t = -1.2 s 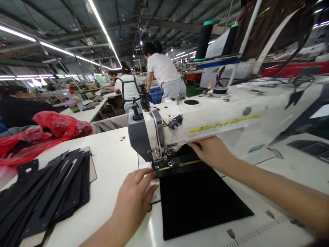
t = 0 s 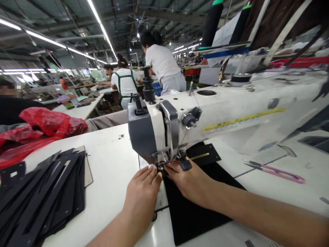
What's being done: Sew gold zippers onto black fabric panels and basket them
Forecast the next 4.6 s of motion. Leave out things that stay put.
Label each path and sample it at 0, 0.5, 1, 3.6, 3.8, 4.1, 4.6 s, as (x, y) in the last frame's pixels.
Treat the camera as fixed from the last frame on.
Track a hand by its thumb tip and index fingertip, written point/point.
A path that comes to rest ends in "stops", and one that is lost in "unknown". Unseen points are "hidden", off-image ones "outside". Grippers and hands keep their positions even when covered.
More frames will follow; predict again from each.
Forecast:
black fabric panel with gold zipper and trim: (200, 202) (196, 200) (199, 196) outside outside hidden hidden
right hand: (172, 174)/(165, 175) (171, 172)/(165, 174) (171, 171)/(162, 171) outside outside unknown

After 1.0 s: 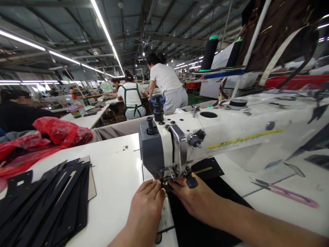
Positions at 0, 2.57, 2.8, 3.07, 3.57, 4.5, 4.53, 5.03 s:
black fabric panel with gold zipper and trim: (206, 216) outside outside hidden hidden hidden hidden hidden

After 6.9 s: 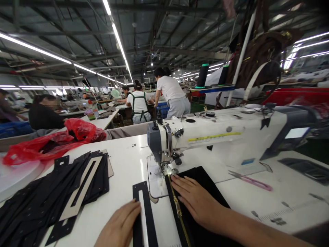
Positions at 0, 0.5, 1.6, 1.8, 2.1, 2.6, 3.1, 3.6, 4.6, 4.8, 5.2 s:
black fabric panel with gold zipper: (200, 202) (203, 211) (202, 192) (201, 197) (206, 215) (205, 214) (204, 213) (208, 212) (201, 197) stops
black slotted zipper trim strip: (144, 218) (179, 209) (176, 201) (176, 199) (180, 217) (176, 218) (181, 215) (188, 212) (176, 199) (176, 198) (176, 196)
left hand: (128, 217)/(142, 205) (166, 197)/(173, 189) unknown
right hand: (181, 197)/(170, 183) (184, 200)/(171, 182) (179, 198)/(172, 177) (182, 198)/(175, 176) (179, 210)/(177, 176) unknown

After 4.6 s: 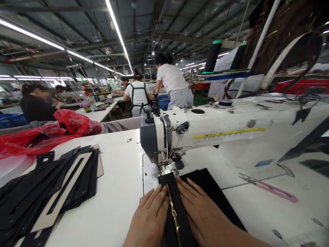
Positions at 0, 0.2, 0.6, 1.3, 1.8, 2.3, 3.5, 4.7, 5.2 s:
black fabric panel with gold zipper: (206, 209) (206, 208) (206, 206) (196, 190) (196, 188) (196, 187) (194, 187) (202, 201) (199, 193)
black slotted zipper trim strip: (174, 214) (174, 213) (173, 210) (168, 195) (168, 193) (168, 193) (168, 191) (168, 199) (168, 194)
left hand: (167, 211)/(171, 198) (167, 211)/(172, 198) (165, 211)/(170, 198) (159, 191)/(166, 183) (158, 189)/(165, 183) (159, 189)/(166, 183) (158, 185)/(166, 180) (158, 194)/(168, 187) (159, 187)/(167, 183)
right hand: (184, 213)/(166, 191) (184, 212)/(165, 189) (185, 213)/(166, 188) (178, 193)/(163, 175) (178, 194)/(162, 174) (176, 193)/(162, 176) (175, 192)/(162, 173) (180, 241)/(165, 228) (177, 224)/(164, 211)

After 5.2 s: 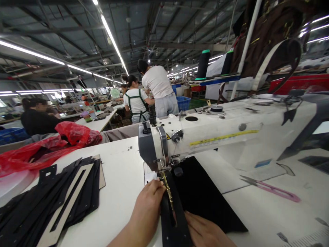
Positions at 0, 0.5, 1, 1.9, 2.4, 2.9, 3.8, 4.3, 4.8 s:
black fabric panel with gold zipper: (202, 199) (199, 193) (192, 178) (197, 189) (196, 193) (198, 190) (197, 187) (194, 177) (192, 173)
black slotted zipper trim strip: (171, 202) (170, 197) (169, 190) (174, 200) (171, 202) (171, 200) (170, 193) (169, 186) (167, 183)
left hand: (161, 195)/(169, 190) (159, 188)/(166, 187) (157, 195)/(165, 184) (161, 196)/(170, 195) (163, 209)/(172, 204) (164, 205)/(171, 201) (166, 202)/(170, 198) (162, 189)/(168, 186) (158, 188)/(168, 185)

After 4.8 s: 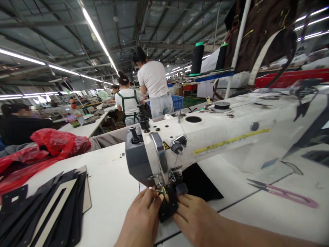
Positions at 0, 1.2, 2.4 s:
left hand: (157, 208)/(169, 202) (159, 205)/(164, 197) (159, 202)/(164, 204)
right hand: (174, 217)/(172, 222) (178, 212)/(172, 213) (170, 198)/(162, 195)

